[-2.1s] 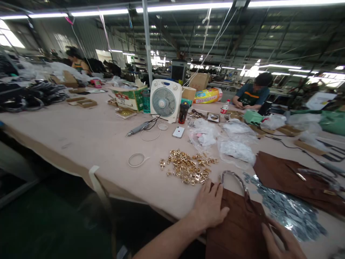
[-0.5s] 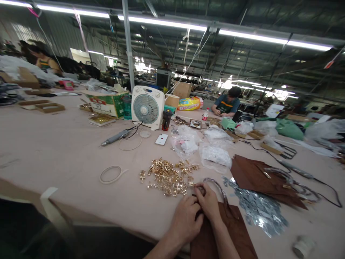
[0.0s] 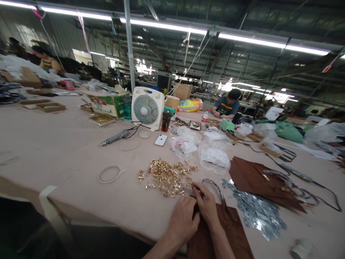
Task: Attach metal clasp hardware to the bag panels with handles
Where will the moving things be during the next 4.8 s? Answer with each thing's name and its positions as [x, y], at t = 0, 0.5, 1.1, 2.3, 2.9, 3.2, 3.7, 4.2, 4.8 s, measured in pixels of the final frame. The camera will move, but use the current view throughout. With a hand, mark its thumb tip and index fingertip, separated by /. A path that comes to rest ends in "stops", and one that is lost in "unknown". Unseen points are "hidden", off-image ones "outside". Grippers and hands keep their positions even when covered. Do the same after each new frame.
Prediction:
brown bag panel with handle: [224, 230] [219, 225] [219, 220] [222, 225] [218, 225] [217, 227] [219, 237] [216, 240] [215, 234]
small gold clasp post: [192, 186] [190, 188] [197, 184] [201, 187] [202, 190] [201, 190] [203, 190] [222, 188] [227, 189]
left hand: [196, 215]/[200, 209] [188, 190]/[194, 183] [192, 187]/[196, 189] [198, 190]/[202, 187] [199, 194]/[202, 183] [199, 196]/[202, 190] [200, 196]/[202, 192] [204, 207]/[201, 200] [200, 193]/[201, 190]
right hand: [195, 189]/[192, 184] [195, 190]/[191, 185] [201, 187]/[199, 182] [204, 189]/[200, 185] [206, 190]/[206, 184] [204, 190]/[202, 188] [205, 191]/[203, 191] [226, 188]/[226, 186] [233, 189]/[232, 189]

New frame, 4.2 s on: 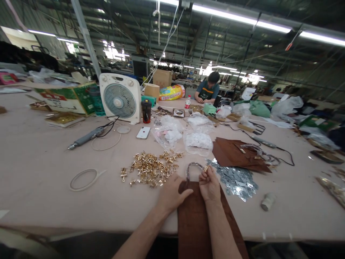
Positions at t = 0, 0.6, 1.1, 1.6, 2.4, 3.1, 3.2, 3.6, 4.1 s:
brown bag panel with handle: [202, 216] [201, 211] [204, 205] [206, 204] [206, 202] [198, 193] [200, 196] [211, 194] [211, 195]
small gold clasp post: [205, 169] [210, 169] [196, 177] [193, 178] [191, 177] [189, 178] [193, 181] hidden hidden
left hand: [190, 190]/[187, 184] [186, 178]/[186, 174] [184, 166]/[184, 165] [185, 165]/[194, 168] unknown
right hand: [208, 169]/[208, 167] [214, 168]/[214, 168] [198, 179]/[198, 175] [194, 180]/[194, 178] [191, 179]/[192, 177] [199, 179]/[198, 175] [202, 176]/[201, 172] [177, 168]/[173, 169] [175, 173]/[174, 172]

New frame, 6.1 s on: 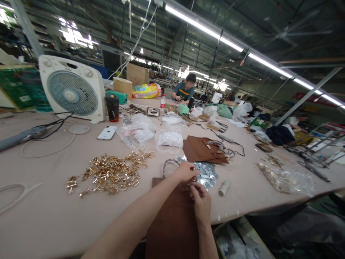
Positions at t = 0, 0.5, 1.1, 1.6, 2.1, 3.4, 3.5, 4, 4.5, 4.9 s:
left hand: [202, 171]/[198, 176] [189, 187]/[195, 181] [193, 186]/[196, 187] [193, 186]/[194, 187] [182, 178]/[182, 178] [188, 174]/[183, 178] [188, 174]/[183, 178] [187, 175]/[183, 178] [186, 173]/[182, 178] [184, 172]/[181, 175]

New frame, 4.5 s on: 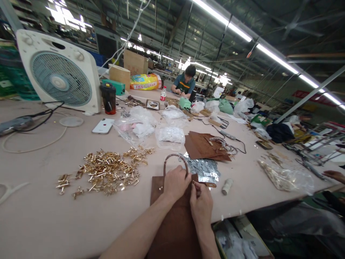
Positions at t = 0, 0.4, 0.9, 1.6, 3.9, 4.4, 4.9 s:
brown bag panel with handle: [178, 217] [174, 214] [169, 210] [168, 210] [116, 222] [105, 230] [87, 241]
coil of white tape: [5, 193] [5, 193] [5, 193] [5, 193] [5, 193] [5, 193] [24, 211]
left hand: [190, 172]/[185, 176] [187, 171]/[184, 173] [186, 173]/[180, 180] [184, 174]/[181, 179] [156, 205]/[155, 203] [41, 200]/[45, 187] outside/[0, 221]

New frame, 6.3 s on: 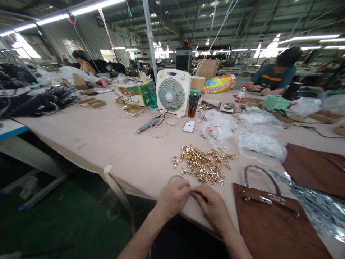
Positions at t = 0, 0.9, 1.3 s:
left hand: [190, 192]/[193, 192] [161, 169]/[167, 169] [152, 158]/[156, 149]
right hand: [195, 193]/[191, 193] [204, 188]/[203, 190] [206, 184]/[205, 185]

